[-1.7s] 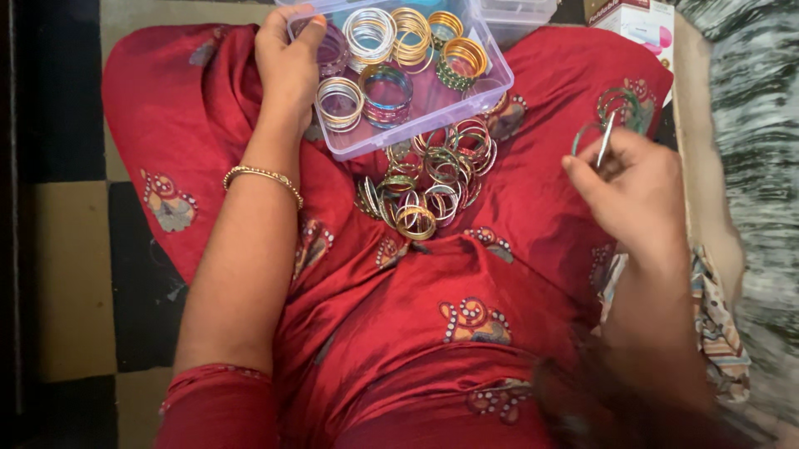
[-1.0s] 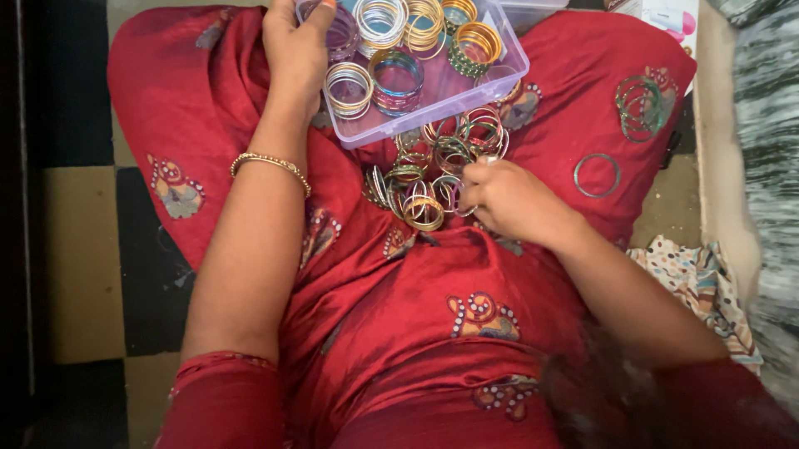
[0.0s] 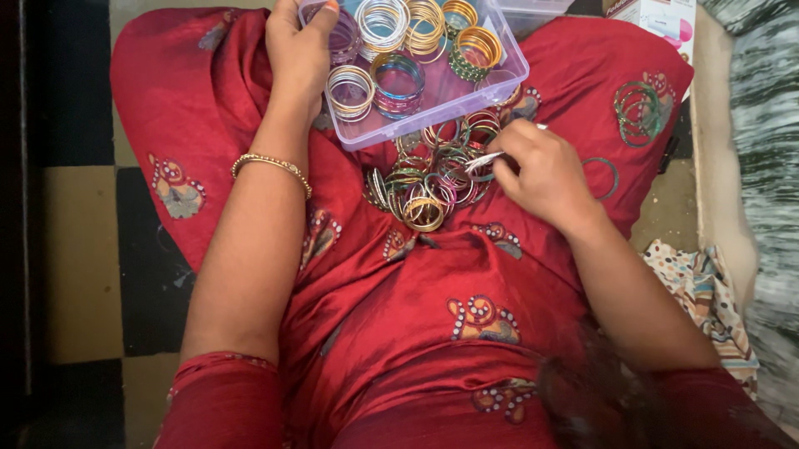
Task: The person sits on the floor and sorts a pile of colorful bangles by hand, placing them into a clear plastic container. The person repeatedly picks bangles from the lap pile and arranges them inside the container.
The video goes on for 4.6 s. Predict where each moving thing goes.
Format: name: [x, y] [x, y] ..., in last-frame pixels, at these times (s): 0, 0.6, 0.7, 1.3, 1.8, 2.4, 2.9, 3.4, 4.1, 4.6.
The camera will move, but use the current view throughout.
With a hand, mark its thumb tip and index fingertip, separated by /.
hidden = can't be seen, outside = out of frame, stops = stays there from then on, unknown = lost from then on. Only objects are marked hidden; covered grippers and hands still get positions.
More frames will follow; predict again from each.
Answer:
stack of pink and white bangles: [483, 162] [512, 135] [530, 127] [504, 136] [483, 141] [464, 168] [475, 159] [485, 151] [450, 162] [448, 165]
right hand: [498, 158]/[498, 151] [527, 133]/[530, 101] [537, 123]/[547, 97] [496, 130]/[495, 121] [469, 149]/[481, 141] [473, 171]/[456, 173] [415, 200]/[440, 192] [462, 186]/[472, 177] [430, 197]/[444, 194] [433, 201]/[443, 195]

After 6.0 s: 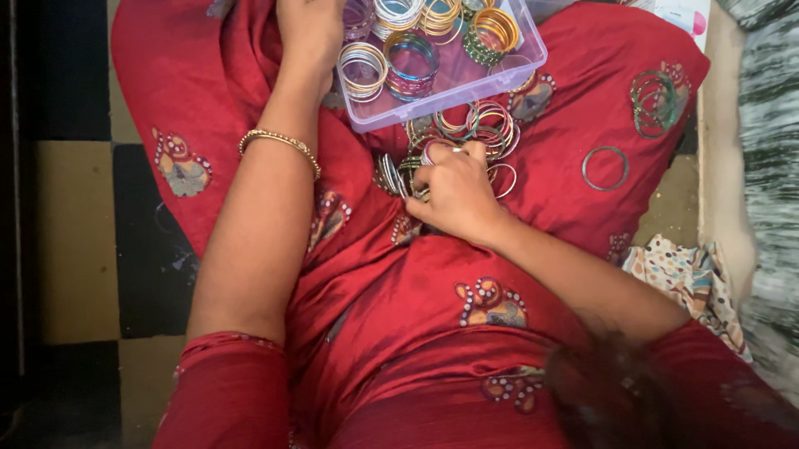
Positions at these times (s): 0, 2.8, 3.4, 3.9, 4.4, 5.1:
stack of pink and white bangles: [433, 153] [427, 180] [520, 125] [538, 107] [525, 112] [529, 143]
right hand: [411, 201]/[424, 191] [438, 212]/[436, 212] [523, 124]/[525, 107] [540, 124]/[529, 116] [530, 147]/[511, 143] [527, 152]/[528, 118]

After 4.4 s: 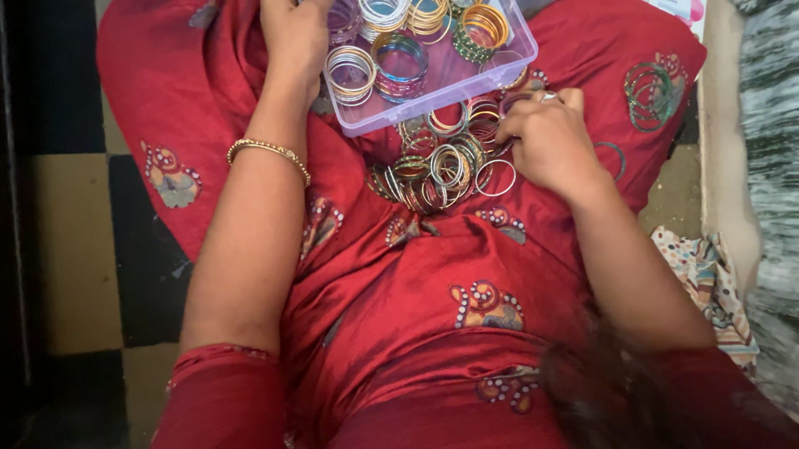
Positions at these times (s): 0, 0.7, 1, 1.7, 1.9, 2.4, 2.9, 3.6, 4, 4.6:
clear purple plastic container: [419, 47] [416, 39] [418, 39] [415, 36] [415, 33] stops
stack of pink and white bangles: [514, 107] [518, 139] [473, 157] [496, 137] [503, 131] [519, 117] [541, 84] [546, 91] [509, 106] [491, 111]
left hand: outside/[319, 3] outside outside outside outside outside outside outside outside outside
right hand: [521, 142]/[502, 140] [517, 149]/[516, 114] [477, 157]/[470, 143] [398, 155]/[417, 144] [410, 160]/[426, 153] [506, 140]/[499, 120] [524, 109]/[521, 95] [528, 101]/[526, 88] [461, 143]/[478, 137] [467, 124]/[481, 122]

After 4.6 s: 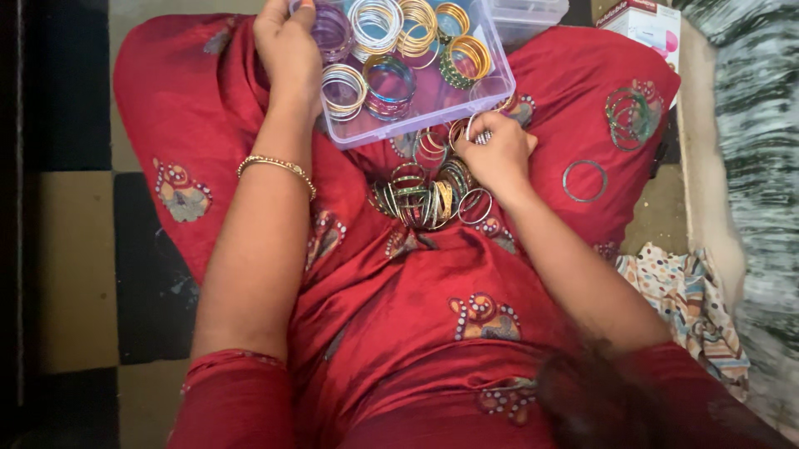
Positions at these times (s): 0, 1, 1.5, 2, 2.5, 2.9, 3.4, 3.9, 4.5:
stack of pink and white bangles: [479, 131] [521, 132] [530, 150] [503, 148] [500, 145] [500, 141] [453, 159] [488, 168] [493, 151]
left hand: [311, 3]/outside [313, 5]/outside [315, 1]/outside [319, 5]/outside [316, 3]/[317, 23] [318, 3]/[320, 20] [319, 2]/[324, 3] outside outside
right hand: [458, 143]/[471, 141] [498, 140]/[509, 140] [512, 168]/[511, 161] [491, 173]/[496, 170] [480, 175]/[479, 171] [495, 165]/[484, 159] [452, 199]/[451, 191] [494, 172]/[495, 141] [499, 154]/[507, 125]

